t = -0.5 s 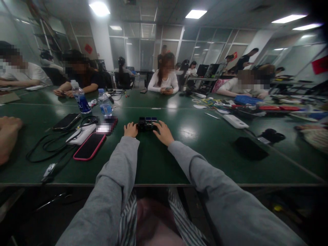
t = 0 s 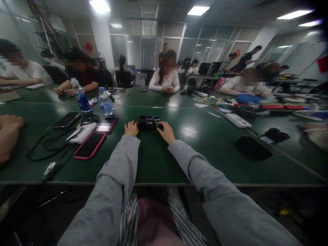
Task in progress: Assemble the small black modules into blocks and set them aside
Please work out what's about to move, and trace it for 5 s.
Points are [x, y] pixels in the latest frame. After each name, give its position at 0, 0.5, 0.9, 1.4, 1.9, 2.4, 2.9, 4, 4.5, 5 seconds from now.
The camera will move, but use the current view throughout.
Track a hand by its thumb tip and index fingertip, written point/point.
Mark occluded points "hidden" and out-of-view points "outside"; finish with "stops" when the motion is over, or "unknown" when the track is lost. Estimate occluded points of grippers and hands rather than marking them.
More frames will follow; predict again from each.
green circuit board with ports: [156, 122] [160, 121] [160, 123] [161, 121] [163, 121] [163, 122] [164, 123] hidden hidden hidden
right hand: [158, 129]/[157, 124] [163, 125]/[164, 122] [165, 124]/[165, 123] [168, 124]/[166, 123] [171, 124]/[168, 125] [170, 123]/[170, 121] [163, 127]/[165, 120] unknown

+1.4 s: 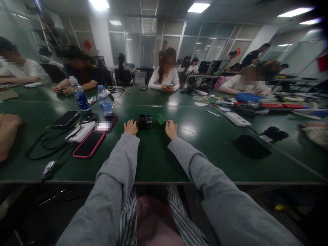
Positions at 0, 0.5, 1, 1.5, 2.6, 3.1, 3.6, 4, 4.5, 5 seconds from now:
black plastic module case: [252, 146] [252, 146] [252, 146] [252, 146] [252, 146] [252, 146] [247, 147] [244, 147] [232, 141] [161, 118]
green circuit board with ports: [160, 120] [162, 120] [163, 120] [164, 122] hidden hidden hidden [252, 141] [235, 136] [161, 115]

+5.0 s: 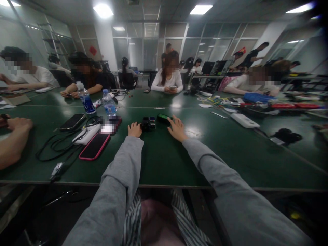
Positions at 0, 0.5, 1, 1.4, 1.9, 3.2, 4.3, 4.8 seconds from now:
black plastic module case: [165, 121] [158, 118] stops
green circuit board with ports: [165, 118] [158, 115] stops
green circuit board with ports: [152, 123] [152, 123] [152, 123] [153, 122] [156, 125] [157, 125] [160, 125] [170, 128]
right hand: [169, 128]/[168, 119] [165, 131]/[163, 122] [152, 136]/[150, 125] [153, 135]/[151, 126] [155, 133]/[156, 124] [155, 132]/[160, 126] [159, 131]/[163, 126] [173, 134]/[176, 129]

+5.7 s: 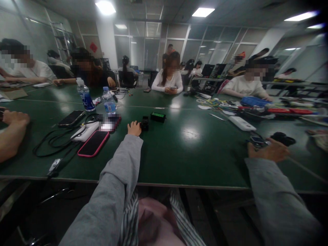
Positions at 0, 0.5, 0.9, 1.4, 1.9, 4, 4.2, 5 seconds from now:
green circuit board with ports: [217, 137] [257, 145] [257, 145] [257, 145] [257, 145] [257, 145] [257, 145] hidden
black plastic module case: [145, 124] [145, 124] [153, 128] [159, 124] [160, 123] hidden hidden [242, 142]
left hand: [140, 127]/[140, 123] [141, 127]/[142, 122] [148, 129]/[150, 125] [148, 124]/[149, 115] [141, 125]/[138, 121] stops

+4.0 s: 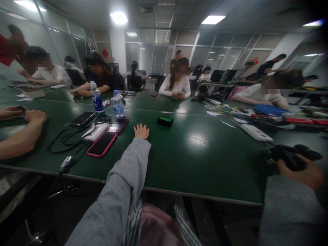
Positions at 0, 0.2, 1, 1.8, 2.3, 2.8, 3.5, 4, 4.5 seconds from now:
black plastic module case: hidden hidden [256, 152] [151, 130] [151, 130] [151, 130] [151, 131] [150, 129] [148, 126]

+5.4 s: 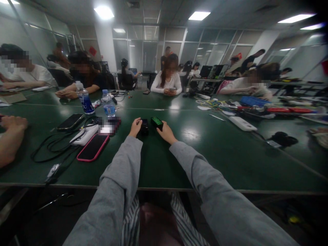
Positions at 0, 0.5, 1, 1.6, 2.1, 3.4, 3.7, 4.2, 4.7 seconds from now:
left hand: [142, 120]/[141, 118] [150, 126]/[145, 119] stops

